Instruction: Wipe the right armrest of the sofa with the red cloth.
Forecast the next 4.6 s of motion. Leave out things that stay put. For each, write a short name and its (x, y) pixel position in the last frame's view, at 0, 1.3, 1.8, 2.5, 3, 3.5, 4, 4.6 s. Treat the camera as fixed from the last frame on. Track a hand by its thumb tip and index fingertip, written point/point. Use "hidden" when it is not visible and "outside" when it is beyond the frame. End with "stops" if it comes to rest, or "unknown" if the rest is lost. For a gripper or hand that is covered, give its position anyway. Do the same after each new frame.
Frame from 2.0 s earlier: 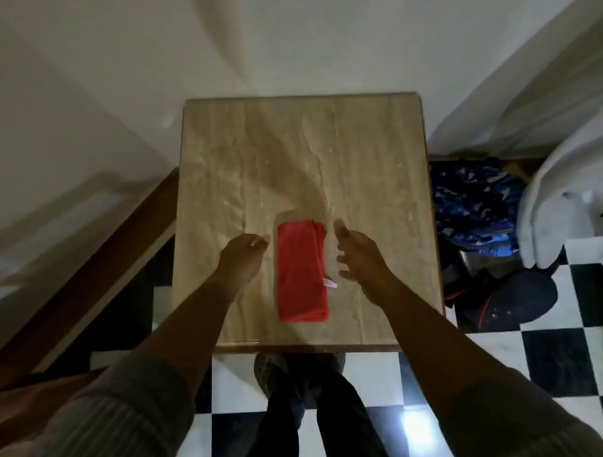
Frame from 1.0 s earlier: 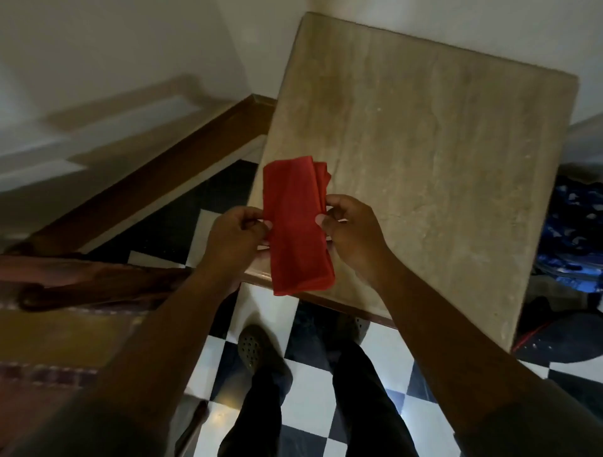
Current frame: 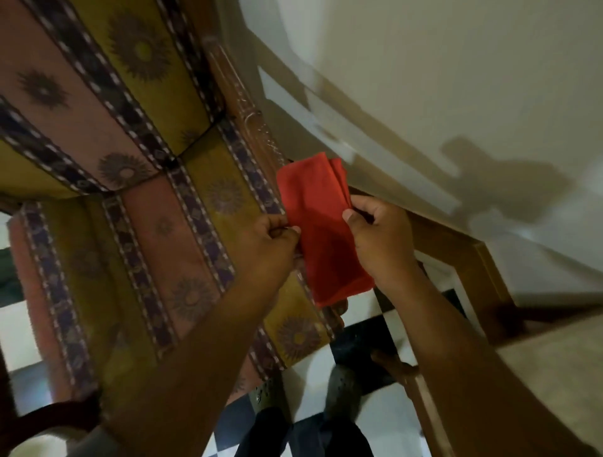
red folded cloth: (323, 230) (298, 220) (285, 194) (266, 159) (254, 137) (248, 126) (233, 88) (234, 90)
left hand: (292, 226)/(294, 221) (265, 259)/(252, 218) (265, 260)/(252, 218) (248, 225)/(238, 181) (248, 226)/(238, 185) (233, 210)/(231, 166) (232, 206)/(225, 165) (233, 207)/(225, 168)
right hand: (346, 206)/(343, 191) (292, 211)/(306, 176) (272, 181)/(278, 144) (258, 147)/(267, 114) (237, 129)/(242, 94) (224, 120)/(221, 84) (207, 75)/(203, 39) (208, 73)/(209, 39)

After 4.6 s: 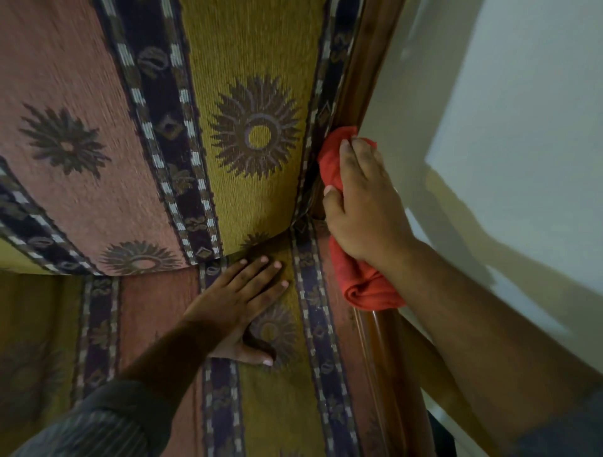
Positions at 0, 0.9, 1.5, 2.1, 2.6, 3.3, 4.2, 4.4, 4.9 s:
red folded cloth: (358, 221) (358, 219) (358, 217) (361, 228) (371, 266) (377, 303) (381, 318) (385, 334) (383, 311)
left hand: (277, 361)/(279, 282) (278, 362)/(279, 284) (275, 360)/(278, 283) (275, 361)/(281, 279) (277, 362)/(280, 281) (275, 362)/(281, 279) (272, 392)/(278, 307) stops
right hand: (328, 183)/(347, 138) (329, 192)/(346, 136) (323, 182)/(344, 132) (327, 215)/(340, 157) (339, 242)/(351, 189) (346, 270)/(362, 219) (352, 272)/(374, 221) (357, 289)/(373, 239) (354, 266)/(366, 215)

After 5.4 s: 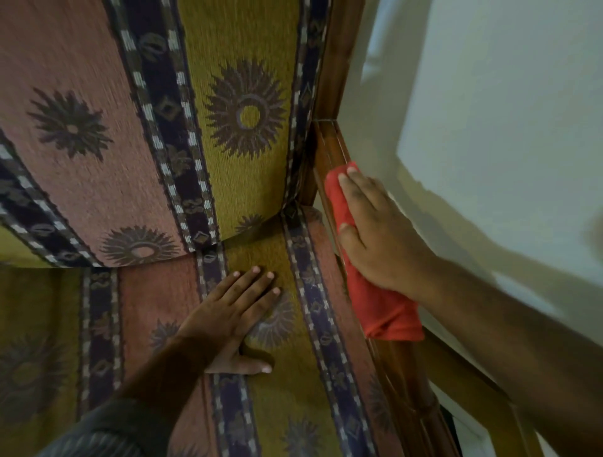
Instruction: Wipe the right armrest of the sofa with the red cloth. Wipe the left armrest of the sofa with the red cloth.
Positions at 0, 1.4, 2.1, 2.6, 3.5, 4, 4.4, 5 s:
red folded cloth: (371, 254) (358, 218) (380, 288) (411, 378) outside outside outside outside
left hand: (274, 367)/(274, 288) (273, 364)/(270, 289) (274, 365)/(272, 286) (285, 371)/(280, 293) (406, 437)/outside outside outside outside
right hand: (339, 220)/(341, 172) (322, 187)/(326, 143) (352, 260)/(364, 213) (374, 330)/(381, 277) (457, 397)/(446, 423) outside outside outside/(5, 451)

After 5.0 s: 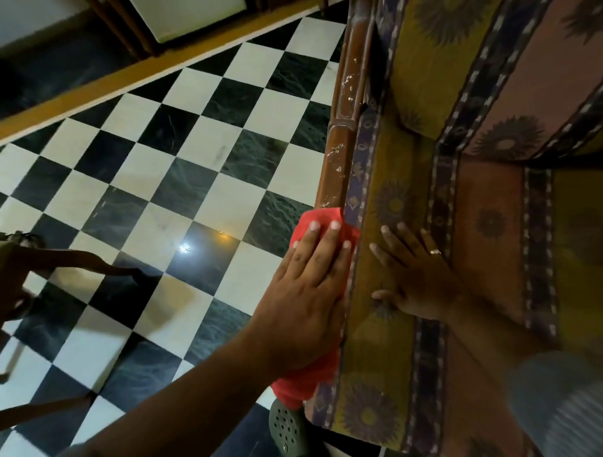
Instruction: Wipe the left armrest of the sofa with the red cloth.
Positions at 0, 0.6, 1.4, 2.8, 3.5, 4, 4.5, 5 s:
red folded cloth: (314, 306) (322, 266) (333, 204) (333, 222) (326, 256) (336, 176) (346, 111) (354, 81)
left hand: (351, 294)/(347, 239) (362, 251)/(350, 199) (360, 175)/(346, 122) (370, 222)/(356, 165) (364, 254)/(361, 194) (375, 169)/(372, 110) (384, 97)/(378, 42) (391, 77)/(369, 17)
right hand: (373, 293)/(375, 246) (374, 294)/(377, 243) (373, 292)/(379, 240) (373, 289)/(386, 235) (371, 261)/(381, 211) (372, 258)/(377, 203) (371, 221)/(375, 169) (370, 221)/(375, 171)

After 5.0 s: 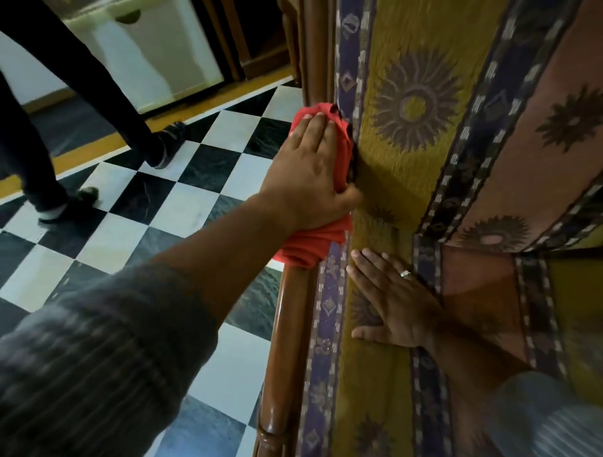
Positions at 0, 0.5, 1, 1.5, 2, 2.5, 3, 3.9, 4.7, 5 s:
red folded cloth: (316, 187) (312, 184) (315, 192) (318, 193) (317, 194) (316, 186) (313, 195) (310, 261) outside (278, 453)
left hand: (355, 186)/(327, 121) (355, 190)/(332, 117) (358, 183)/(305, 123) (368, 213)/(347, 135) (387, 221)/(331, 129) (387, 218)/(336, 114) (386, 214)/(327, 116) (382, 306)/(330, 187) outside/(320, 366) (263, 403)/(245, 349)
right hand: (351, 330)/(352, 264) (349, 329)/(352, 263) (351, 331)/(352, 264) (350, 331)/(352, 264) (351, 329)/(352, 263) (351, 329)/(352, 263) (350, 329)/(353, 264) (351, 330)/(352, 263) (341, 437)/(358, 359) (352, 415)/(338, 385)

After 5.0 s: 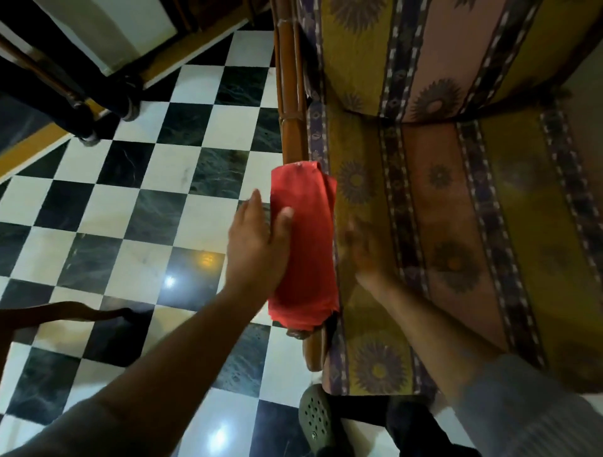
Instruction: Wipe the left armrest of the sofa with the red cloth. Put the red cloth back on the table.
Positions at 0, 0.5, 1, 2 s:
red folded cloth: (303, 245) (347, 261) outside outside
left hand: (288, 205)/(267, 193) (321, 226)/(321, 227) outside outside
right hand: (348, 223)/(337, 226) (378, 234)/(371, 248) outside outside

